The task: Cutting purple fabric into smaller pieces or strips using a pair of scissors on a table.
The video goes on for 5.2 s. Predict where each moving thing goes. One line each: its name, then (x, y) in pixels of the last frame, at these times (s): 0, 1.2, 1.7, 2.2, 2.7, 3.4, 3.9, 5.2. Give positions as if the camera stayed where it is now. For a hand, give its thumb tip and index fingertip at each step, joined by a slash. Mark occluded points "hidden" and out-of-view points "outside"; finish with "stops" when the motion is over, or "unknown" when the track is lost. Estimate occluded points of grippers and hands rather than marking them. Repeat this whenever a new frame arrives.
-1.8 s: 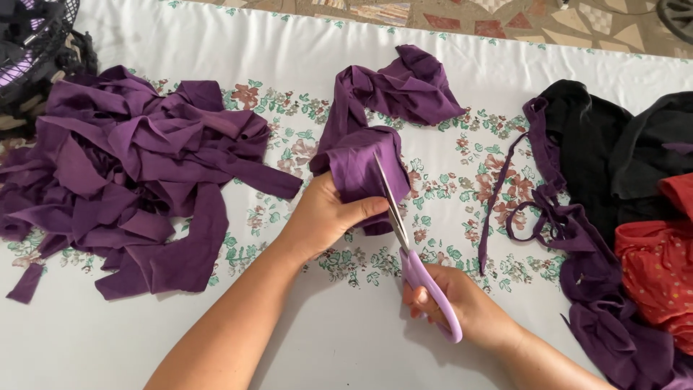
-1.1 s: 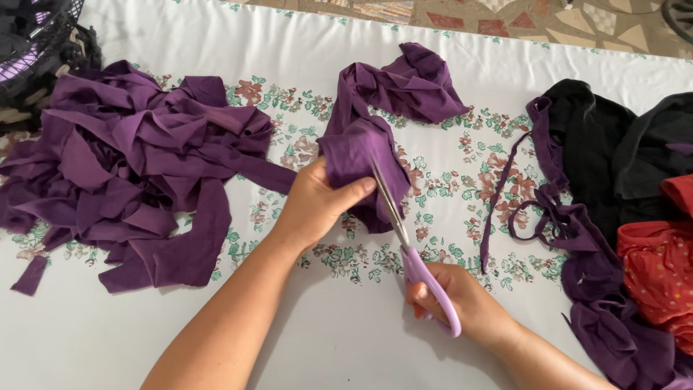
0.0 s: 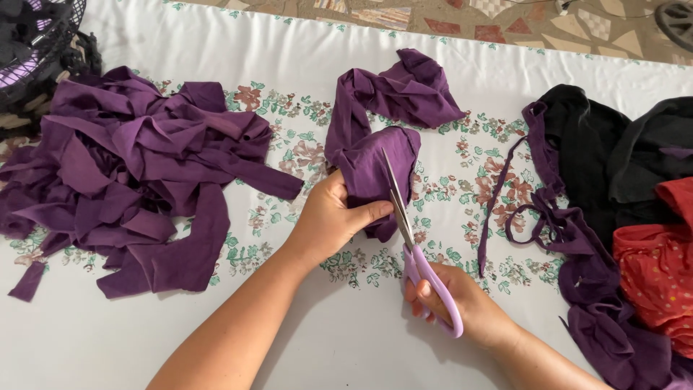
lilac-handled scissors: (413, 247) (398, 266) (491, 219) (389, 131) (294, 101) (383, 105) (432, 6) (445, 250)
purple fabric piece: (374, 152) (336, 142) (352, 180) (386, 223) (360, 191) (363, 177) (387, 158) (377, 164)
left hand: (392, 207)/(389, 182) (273, 141)/(319, 125) (321, 180)/(347, 168) (360, 224)/(396, 225) (359, 209)/(372, 191) (343, 214)/(363, 182) (382, 209)/(395, 194) (362, 149)/(376, 137)
right hand: (421, 283)/(415, 302) (398, 306)/(410, 316) (495, 296)/(485, 274) (365, 174)/(380, 166) (314, 120)/(320, 104) (379, 137)/(390, 136) (402, 24)/(430, 20) (466, 297)/(418, 295)

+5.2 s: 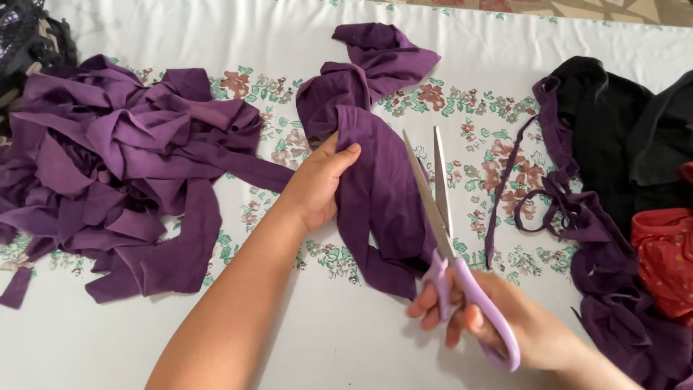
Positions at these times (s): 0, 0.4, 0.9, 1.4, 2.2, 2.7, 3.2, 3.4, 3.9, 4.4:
lilac-handled scissors: (449, 258) (493, 181) (424, 257) (423, 255) (419, 243) (423, 245) (420, 246) (423, 245) (419, 245) (424, 241)
purple fabric piece: (374, 163) (381, 131) (362, 140) (366, 142) (371, 142) (371, 148) (369, 143) (367, 154) (359, 144) (370, 160)
left hand: (357, 147)/(372, 133) (343, 134)/(366, 137) (351, 178)/(366, 135) (368, 194)/(382, 142) (383, 204)/(397, 150) (391, 192)/(398, 169) (357, 154)/(371, 142) (384, 181)/(388, 171) (359, 152)/(374, 146) (399, 196)/(395, 170)
right hand: (474, 313)/(421, 304) (477, 224)/(455, 215) (445, 283)/(433, 310) (441, 288)/(423, 308) (418, 277)/(425, 294) (429, 283)/(424, 302) (420, 282)/(428, 302) (428, 280)/(423, 301) (420, 280)/(429, 301) (425, 277)/(432, 299)

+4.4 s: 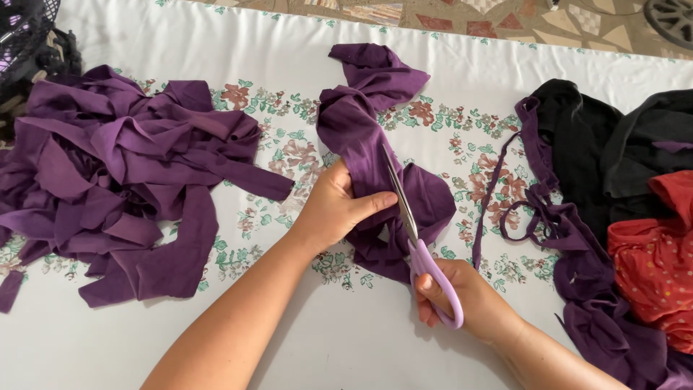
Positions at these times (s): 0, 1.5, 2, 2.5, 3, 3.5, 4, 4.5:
lilac-handled scissors: (417, 243) (414, 245) (392, 277) (398, 275) (396, 275) (397, 274) (411, 247) (412, 255)
purple fabric piece: (368, 163) (367, 143) (361, 170) (365, 142) (336, 147) (358, 155) (353, 147) (351, 158)
left hand: (394, 197)/(390, 172) (362, 152)/(372, 155) (337, 145)/(334, 129) (371, 99)/(367, 104) (323, 117)/(327, 102) (369, 112)/(363, 111) (315, 103)/(315, 108) (316, 115)/(370, 133)
right hand: (418, 276)/(424, 300) (413, 280)/(421, 300) (399, 314)/(414, 327) (404, 311)/(416, 324) (405, 309)/(417, 324) (406, 308)/(417, 323) (414, 280)/(422, 300) (413, 289)/(422, 307)

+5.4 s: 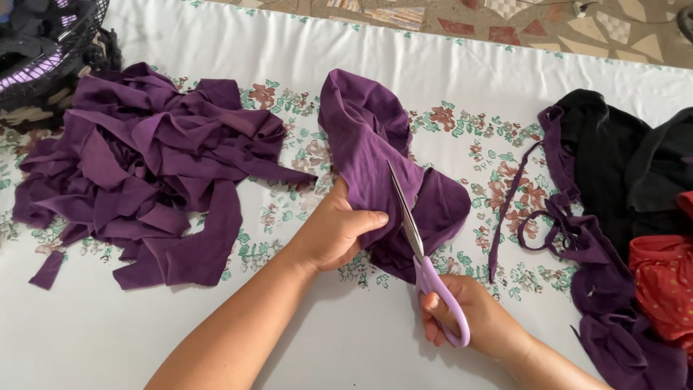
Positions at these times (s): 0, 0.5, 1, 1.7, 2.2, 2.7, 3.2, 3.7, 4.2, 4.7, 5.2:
purple fabric piece: (379, 173) (384, 177) (362, 168) (372, 175) (370, 176) (382, 189) (386, 186) (379, 180) (382, 187) (378, 183) (381, 189)
left hand: (381, 218)/(386, 156) (393, 206)/(393, 158) (325, 142)/(349, 136) (368, 205)/(369, 139) (379, 210)/(379, 147) (379, 183)/(379, 155) (407, 219)/(398, 172) (390, 197)/(387, 168) (370, 175)/(378, 158) (384, 199)/(386, 178) (395, 217)/(394, 179)
right hand: (425, 294)/(431, 315) (431, 285)/(434, 309) (416, 300)/(426, 317) (434, 297)/(429, 316) (432, 297)/(433, 316) (424, 290)/(433, 311) (441, 294)/(434, 316) (433, 293)/(433, 311) (425, 290)/(432, 308) (438, 296)/(433, 318) (428, 290)/(437, 310)

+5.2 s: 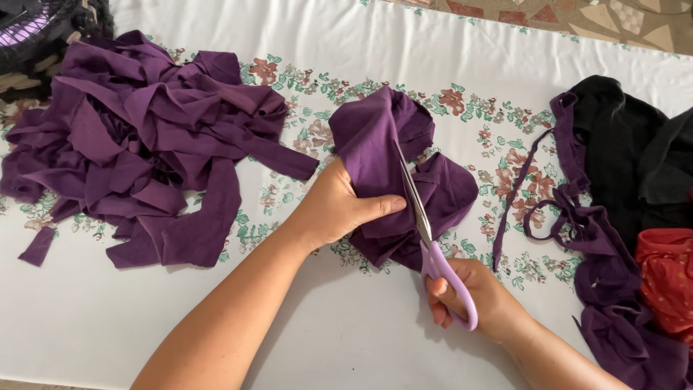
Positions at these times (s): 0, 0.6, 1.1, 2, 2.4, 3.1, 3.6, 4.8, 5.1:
lilac-handled scissors: (429, 245) (431, 243) (434, 243) (426, 246) (432, 244) (429, 247) (435, 243) (441, 231) (451, 229)
purple fabric piece: (388, 173) (390, 174) (393, 175) (401, 183) (397, 178) (395, 180) (403, 185) (410, 191) (411, 191)
left hand: (401, 203)/(402, 163) (409, 196)/(408, 156) (413, 199)/(408, 158) (393, 174)/(393, 161) (409, 198)/(407, 180) (402, 198)/(398, 179) (412, 218)/(411, 194) (412, 208)/(411, 202) (414, 206)/(423, 187)
right hand: (430, 279)/(437, 299) (438, 279)/(438, 300) (444, 279)/(436, 301) (426, 282)/(435, 300) (444, 284)/(437, 304) (437, 286)/(438, 304) (454, 283)/(435, 305) (473, 268)/(433, 292) (474, 265)/(454, 291)

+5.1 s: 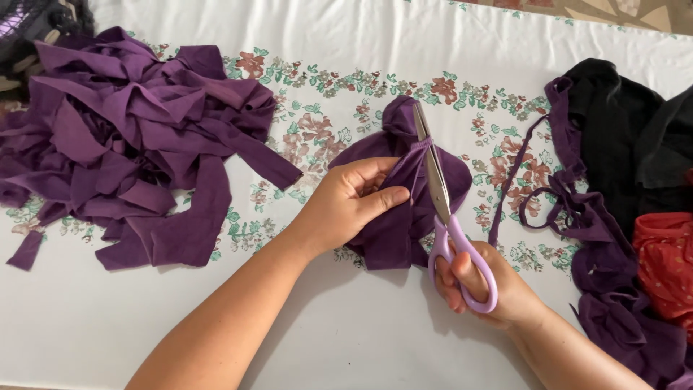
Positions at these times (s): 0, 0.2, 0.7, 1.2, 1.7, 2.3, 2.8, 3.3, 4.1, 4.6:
lilac-handled scissors: (445, 219) (450, 211) (518, 188) (543, 174) (546, 175) (558, 186) (427, 225) (410, 234) (414, 236) (423, 230)
purple fabric piece: (403, 182) (404, 182) (393, 174) (402, 193) (402, 182) (397, 200) (381, 173) (363, 168) (362, 169) (369, 162)
left hand: (407, 197)/(415, 177) (410, 201)/(423, 185) (434, 248)/(428, 212) (367, 245)/(391, 210) (452, 263)/(428, 253) (484, 293)/(487, 205) (369, 149)/(362, 123) (384, 164)/(378, 130) (382, 162)/(372, 131) (354, 146)/(347, 114)
right hand: (468, 256)/(449, 281) (497, 254)/(434, 271) (449, 259)/(448, 209) (475, 217)/(484, 205) (481, 214)/(489, 203) (498, 214)/(509, 207) (427, 287)/(410, 269) (407, 292)/(403, 278) (415, 287)/(405, 279) (415, 268)/(423, 284)

